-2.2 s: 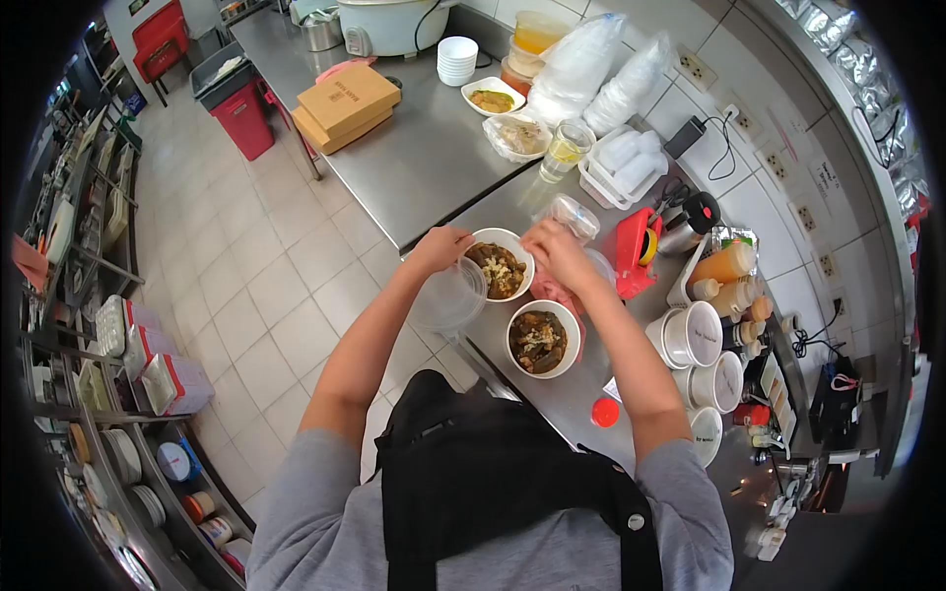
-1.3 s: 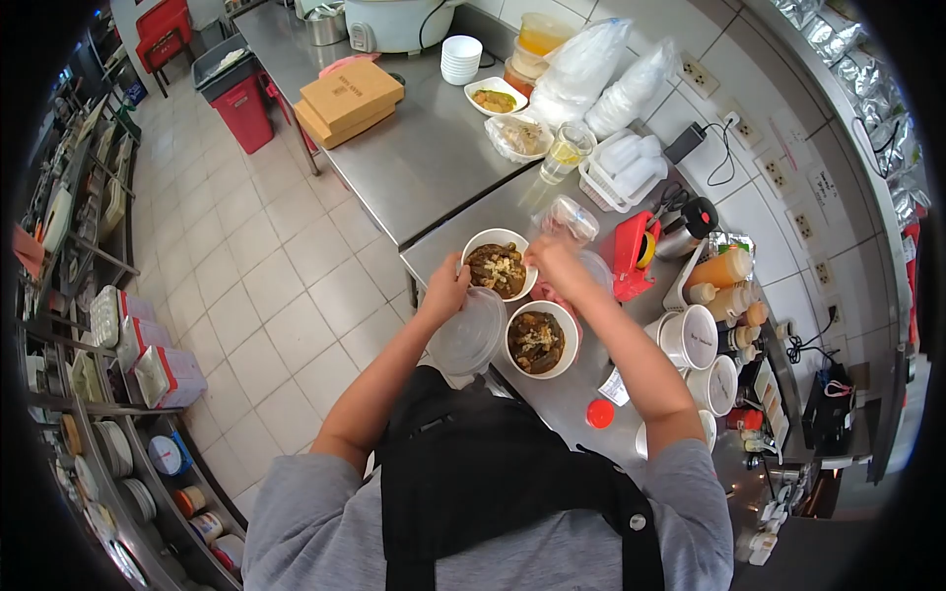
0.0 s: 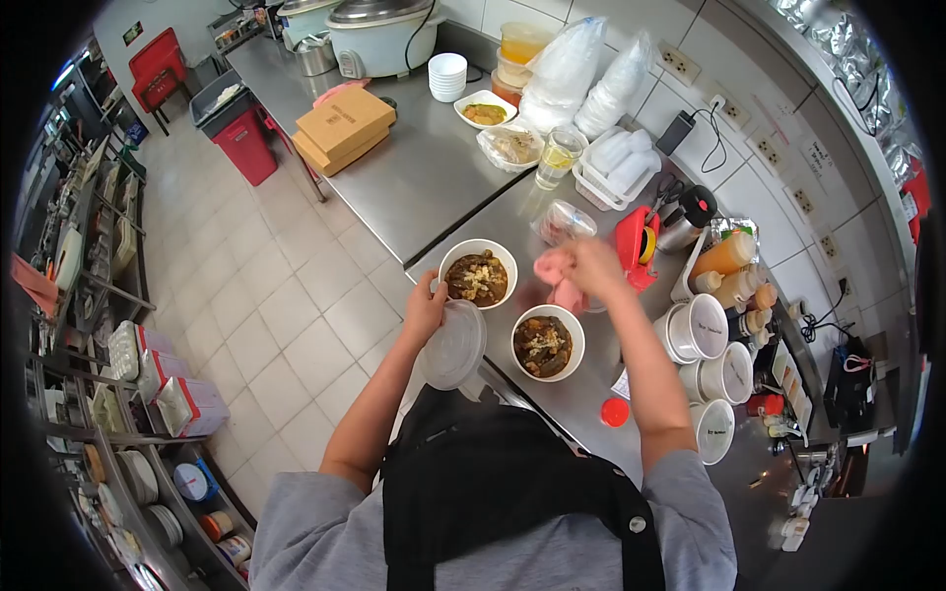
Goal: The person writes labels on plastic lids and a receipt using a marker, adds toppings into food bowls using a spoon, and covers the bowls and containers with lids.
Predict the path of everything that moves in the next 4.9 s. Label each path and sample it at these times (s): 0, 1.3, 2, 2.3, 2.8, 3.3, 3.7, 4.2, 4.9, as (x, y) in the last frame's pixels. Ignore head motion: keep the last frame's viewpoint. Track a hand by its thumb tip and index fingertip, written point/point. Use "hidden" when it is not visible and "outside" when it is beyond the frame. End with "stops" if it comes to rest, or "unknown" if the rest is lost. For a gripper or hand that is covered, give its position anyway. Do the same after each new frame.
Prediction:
white paper food bowl: (477, 275) (494, 271) (515, 259) stops
clear plastic lid: (452, 344) (494, 269) (515, 257) stops
clear plastic lid: (595, 276) (595, 276) (595, 276) (596, 281) (613, 266) (533, 241) (510, 231) (543, 239) (600, 276)
clear plastic lid: hidden (592, 283) (592, 283) (592, 283) (605, 266) (531, 241) (506, 229) (533, 237) (589, 274)
pink cloth: (560, 279) (481, 205) stops
left hand: (445, 283)/(444, 272) (464, 264)/(480, 232) (490, 258)/(498, 226) (490, 257)/(491, 234) (586, 308)/(600, 275) (509, 279)/(506, 276) (508, 293)/(497, 267) (543, 310)/(547, 288) (570, 310)/(566, 306)
right hand: (566, 266)/(565, 255) (522, 269)/(518, 237) (521, 266)/(537, 235) (579, 306)/(586, 299) (652, 284)/(639, 286) (520, 313)/(534, 289) (518, 301)/(515, 296) (559, 292)/(560, 296) (605, 293)/(597, 300)

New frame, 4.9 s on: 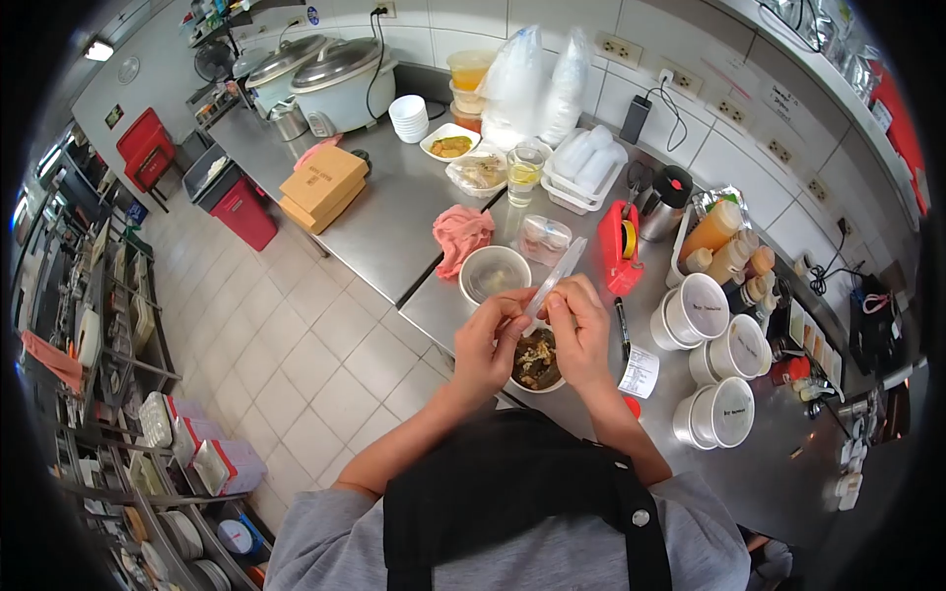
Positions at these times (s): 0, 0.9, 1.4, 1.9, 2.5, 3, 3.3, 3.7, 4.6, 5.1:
white paper food bowl: (537, 361) (537, 361) (537, 361) (537, 361) (537, 361) (537, 361) (537, 361) (537, 361) (521, 354) (511, 347)
clear plastic lid: (554, 281) (539, 355) (544, 355) (544, 354) (540, 355) (540, 355) (540, 355) (540, 355) (523, 353) (512, 346)
clear plastic lid: (557, 281) (583, 314) stops
left hand: (526, 319)/(521, 316) (507, 396)/(510, 389) (548, 351)/(542, 311) (550, 345)/(542, 307) (623, 247)/(631, 276) (633, 281)/(619, 275) (594, 264)/(574, 243) (485, 327)/(465, 318) (498, 338)/(495, 334) (489, 330)/(504, 330)
right hand: (553, 297)/(549, 305) (602, 335)/(601, 337) (563, 339)/(565, 316) (586, 312)/(591, 294) (662, 341)/(663, 327) (667, 444)/(663, 453) (649, 414)/(646, 431) (594, 372)/(609, 377) (555, 367)/(563, 370) (552, 360)/(559, 373)

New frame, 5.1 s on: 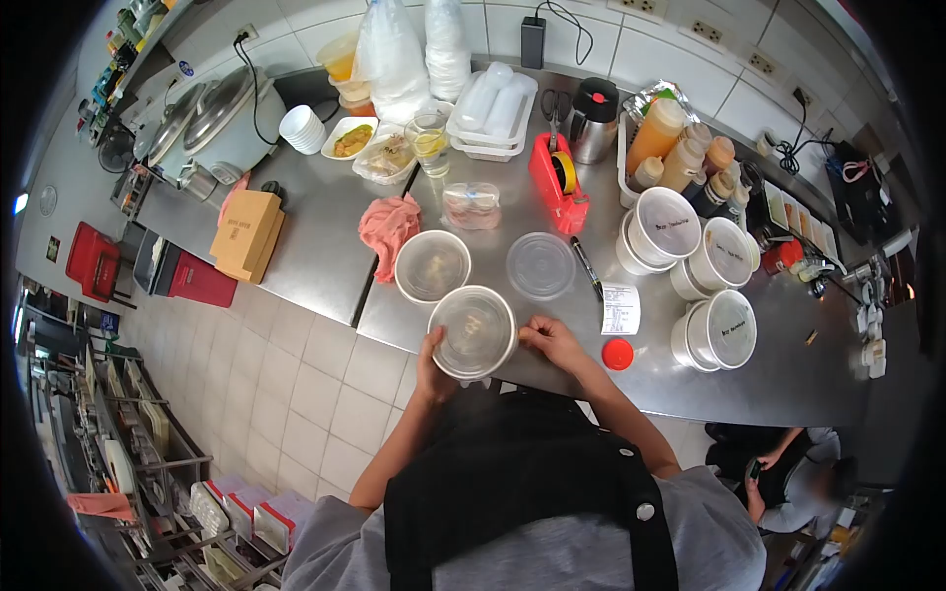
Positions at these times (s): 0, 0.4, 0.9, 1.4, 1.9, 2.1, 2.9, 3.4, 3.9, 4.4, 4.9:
white paper food bowl: (473, 332) (500, 328) (522, 331) (539, 335) (539, 335) (539, 335) (539, 335) (550, 345) (533, 333) (538, 339) (562, 346)
clear plastic lid: (471, 332) (483, 327) (522, 329) (539, 335) (539, 335) (539, 335) (539, 335) (550, 345) (533, 333) (538, 339) (562, 346)
left hand: (440, 328)/(458, 318) (450, 320)/(487, 312) (501, 333)/(488, 327) (538, 276)/(525, 260) (586, 210)/(573, 218) (573, 214)/(559, 216) (507, 310)/(503, 282) (528, 319)/(530, 310) (509, 305)/(534, 309) (507, 309)/(528, 310) (460, 286)/(461, 278)
right hand: (520, 331)/(532, 341) (525, 333)/(506, 317) (580, 211)/(584, 208) (612, 265)/(614, 270) (642, 392)/(642, 402) (636, 379)/(634, 395) (572, 359)/(588, 367) (576, 358)/(586, 365) (573, 351)/(584, 353) (579, 331)/(573, 321) (585, 237)/(584, 231)

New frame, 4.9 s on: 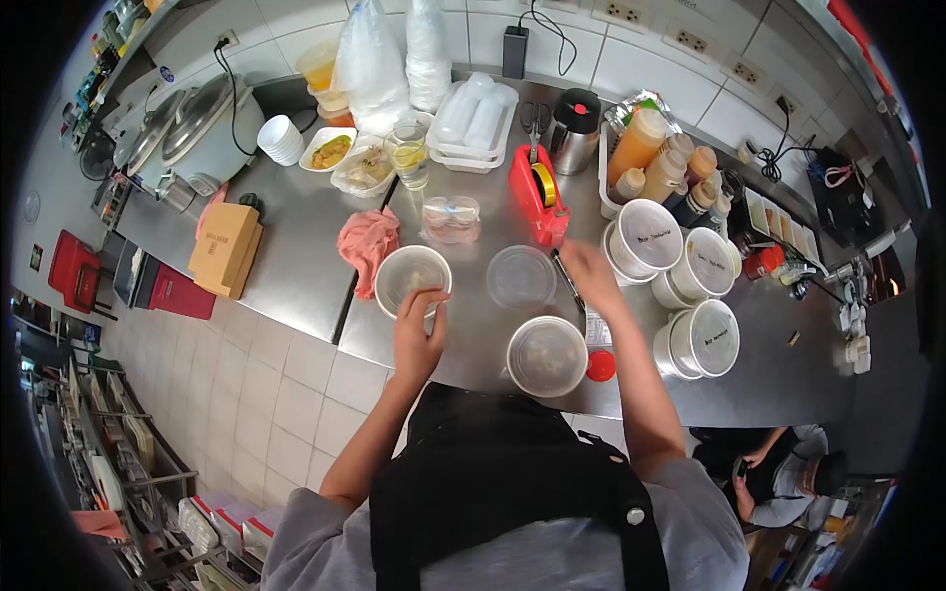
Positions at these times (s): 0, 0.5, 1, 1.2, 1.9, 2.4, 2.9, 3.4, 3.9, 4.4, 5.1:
white paper food bowl: (412, 282) (412, 282) (412, 282) (412, 282) (412, 282) (396, 314) (383, 314) (399, 305) (415, 320) stops
clear plastic lid: (412, 281) (412, 281) (412, 281) (412, 281) (412, 281) (394, 314) (381, 314) (380, 308) (415, 318) stops
left hand: (442, 305)/(443, 297) (541, 241)/(548, 250) (552, 235)/(542, 239) (515, 223)/(498, 210) (353, 329)/(323, 323) (354, 314)/(369, 322) (350, 315)/(368, 303) (345, 315)/(378, 291) (394, 324)/(350, 315) (558, 224)/(558, 238) (367, 239)/(327, 219)
right hand: (567, 252)/(566, 245) (612, 283)/(603, 271) (637, 394)/(639, 404) (626, 363)/(636, 373) (447, 301)/(463, 290) (442, 309)/(452, 303) (432, 307)/(451, 303) (416, 306)/(414, 284) (557, 197)/(564, 207) (662, 401)/(667, 405) (552, 361)/(578, 375)

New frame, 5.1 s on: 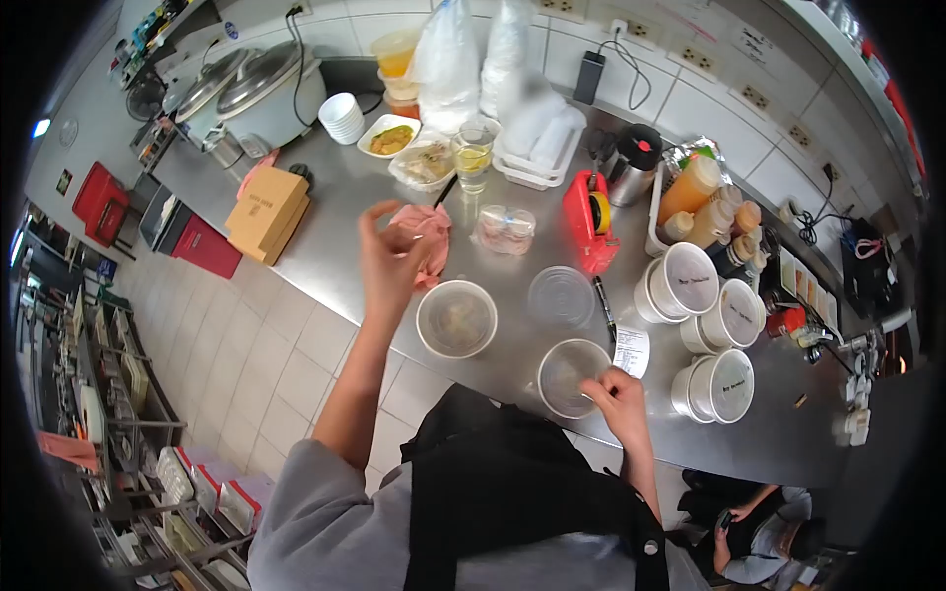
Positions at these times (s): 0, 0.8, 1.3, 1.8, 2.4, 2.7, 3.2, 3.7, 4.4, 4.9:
white paper food bowl: (457, 319) (457, 319) (477, 325) (454, 297) (472, 316) (463, 345) (481, 344) (500, 332) stops
clear plastic lid: (457, 319) (457, 319) (477, 323) (439, 295) (464, 315) (457, 346) (479, 344) (499, 331) stops
black marker: (605, 307) (605, 307) (605, 307) (605, 307) (605, 307) (605, 307) (605, 307) (610, 302) (532, 308) (526, 324)
left hand: (434, 234)/(397, 206) (418, 309)/(390, 281) (454, 307)/(448, 305) (410, 299)/(449, 284) (420, 304)/(454, 286) (411, 326)/(448, 309) (439, 324)/(470, 314) (459, 320)/(443, 299) (458, 327)/(452, 316) (473, 334)/(465, 327)
right hand: (586, 383)/(607, 400) (507, 336)/(519, 327) (526, 318)/(527, 323) (500, 301)/(513, 299) (577, 293)/(530, 292) (564, 298)/(561, 286) (554, 292)/(539, 294) (595, 287)/(603, 287) (518, 287)/(509, 293) (497, 312)/(511, 328)

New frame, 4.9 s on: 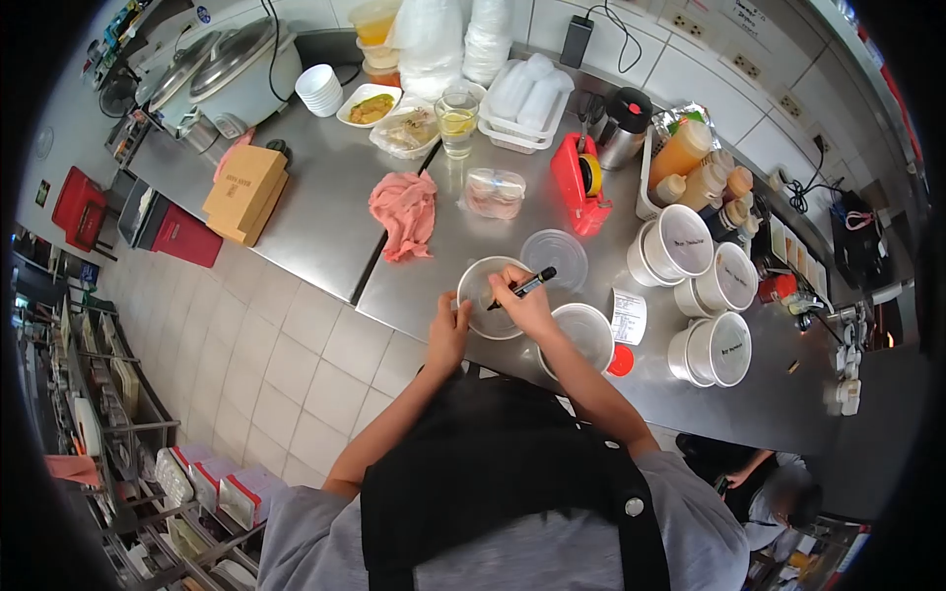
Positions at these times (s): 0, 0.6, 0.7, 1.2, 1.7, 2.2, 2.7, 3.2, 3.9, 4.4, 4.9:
black marker: (522, 288) (512, 295) (512, 295) (512, 294) (515, 293) (516, 294) (519, 290) (522, 290) (521, 289) (529, 288) (541, 280)
right hand: (491, 277)/(506, 293) (483, 287)/(499, 295) (481, 288)/(498, 296) (482, 289)/(499, 296) (486, 287)/(503, 293) (488, 284)/(506, 293) (491, 282)/(509, 293) (495, 279)/(510, 290) (496, 280)/(512, 291) (502, 277)/(515, 287) (514, 270)/(528, 284)

